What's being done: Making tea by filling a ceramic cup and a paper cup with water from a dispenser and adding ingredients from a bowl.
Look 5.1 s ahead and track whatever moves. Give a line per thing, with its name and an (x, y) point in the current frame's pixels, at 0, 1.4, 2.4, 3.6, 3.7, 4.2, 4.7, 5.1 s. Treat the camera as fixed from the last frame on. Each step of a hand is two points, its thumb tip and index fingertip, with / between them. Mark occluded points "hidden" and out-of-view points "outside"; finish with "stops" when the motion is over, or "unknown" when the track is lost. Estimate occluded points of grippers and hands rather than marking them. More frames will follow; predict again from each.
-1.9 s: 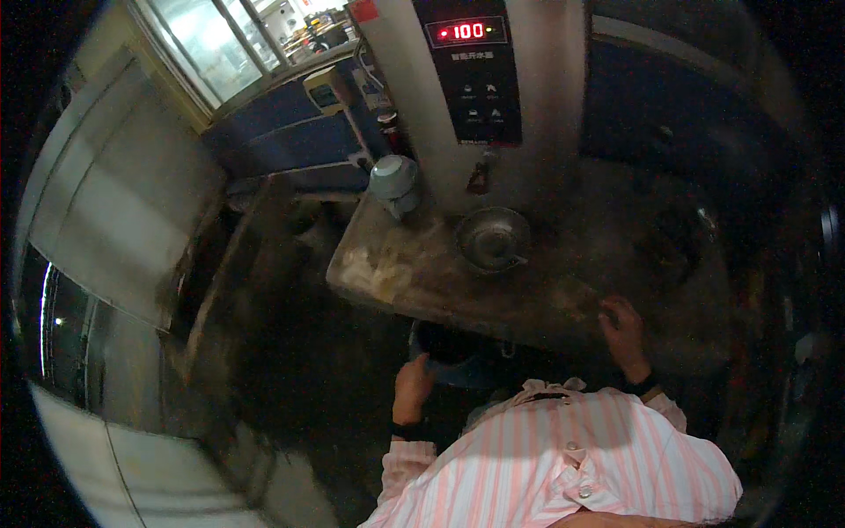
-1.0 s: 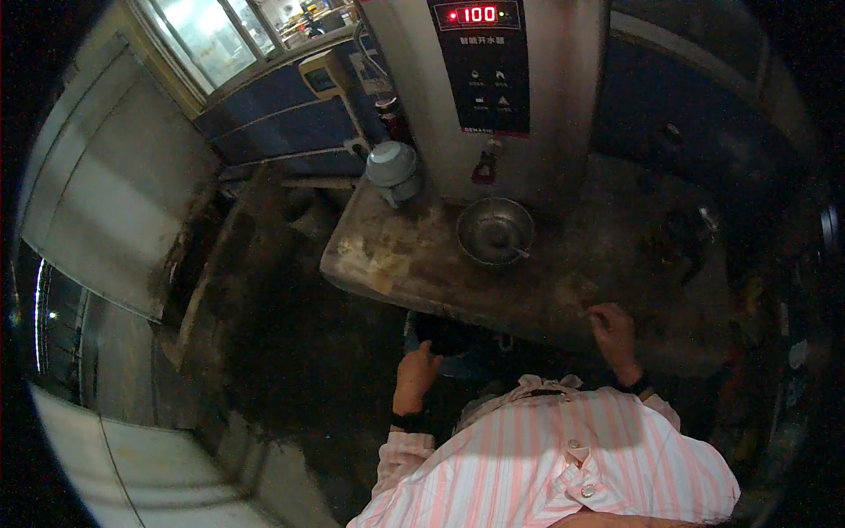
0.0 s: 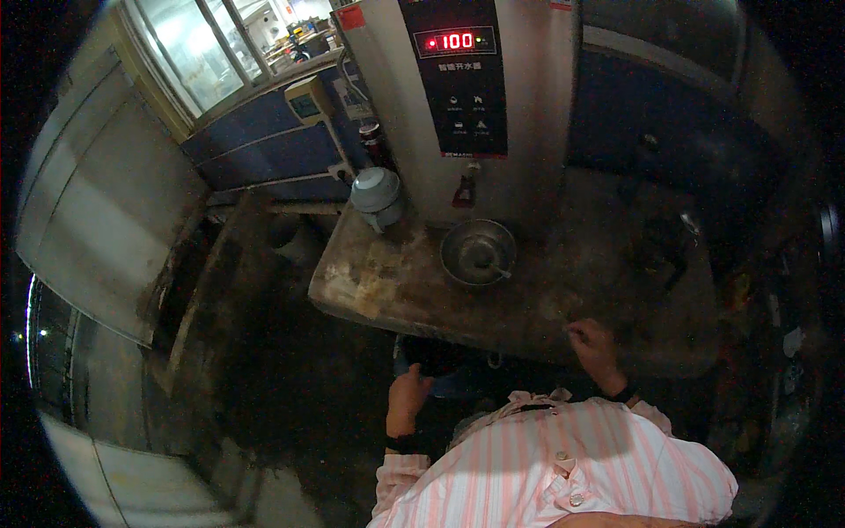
left hand: (429, 380)/(416, 366) (393, 398)/(379, 386) (393, 403)/(378, 395) (398, 395)/(385, 389) (398, 393)/(386, 388) (396, 391)/(382, 383) (391, 388)/(379, 383) (389, 387)/(377, 381)
right hand: (572, 334)/(573, 327) (480, 215)/(470, 198) (483, 212)/(473, 197) (481, 210)/(473, 197) (479, 210)/(472, 197) (481, 210)/(474, 196) (483, 207)/(477, 192) (484, 206)/(479, 190)

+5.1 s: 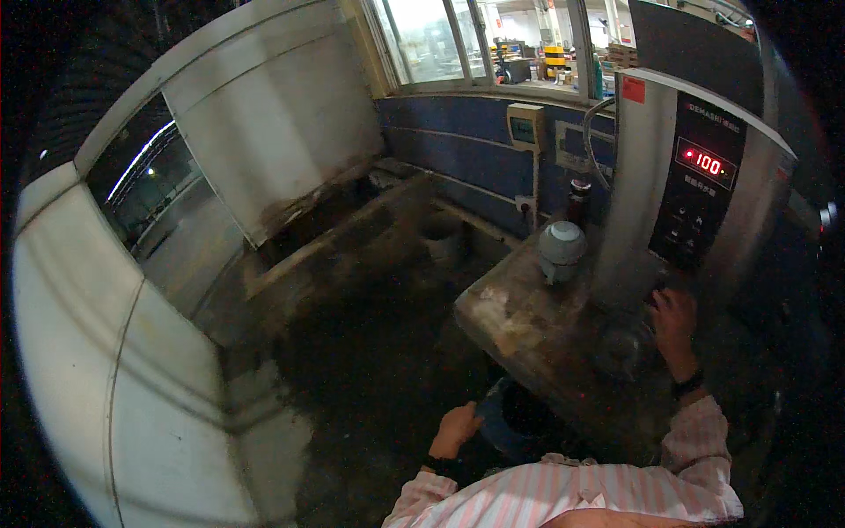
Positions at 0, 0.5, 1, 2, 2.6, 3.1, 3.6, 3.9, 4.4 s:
metal bowl with spoon: (621, 348) (621, 348) (621, 353) (637, 368) (689, 453) hidden hidden hidden hidden
left hand: (480, 418)/(472, 407) (501, 399)/(496, 385) (584, 354)/(588, 339) (600, 378)/(602, 373) (659, 442)/(668, 427) (705, 481)/(710, 467) (684, 454)/(686, 442) (660, 436)/(661, 427) (600, 443)/(601, 433)
right hand: (653, 309)/(656, 293) (665, 289)/(668, 274) (653, 357)/(657, 349) (650, 403)/(653, 387) (694, 480)/(689, 477) unknown

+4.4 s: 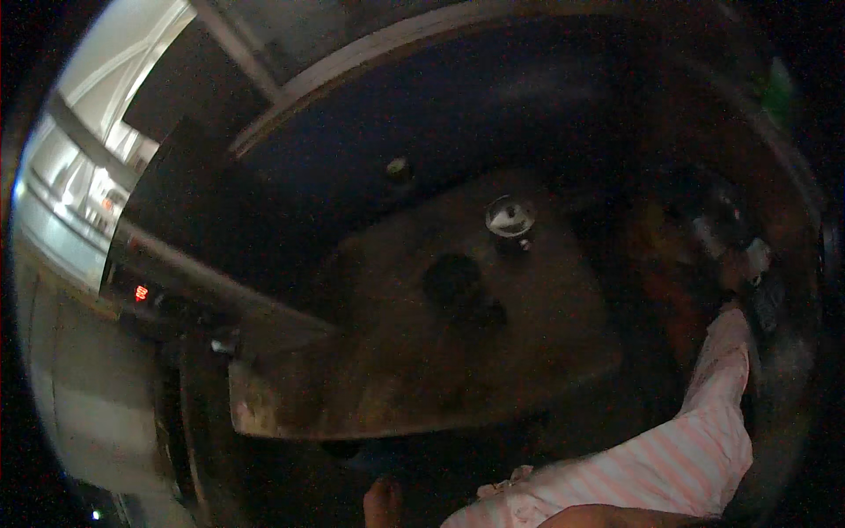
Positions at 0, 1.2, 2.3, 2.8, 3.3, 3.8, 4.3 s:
right hand: (722, 254)/(725, 246) outside outside (118, 516)/(112, 507) (109, 508)/(102, 501) (118, 518)/(115, 513) (141, 519)/(142, 517)

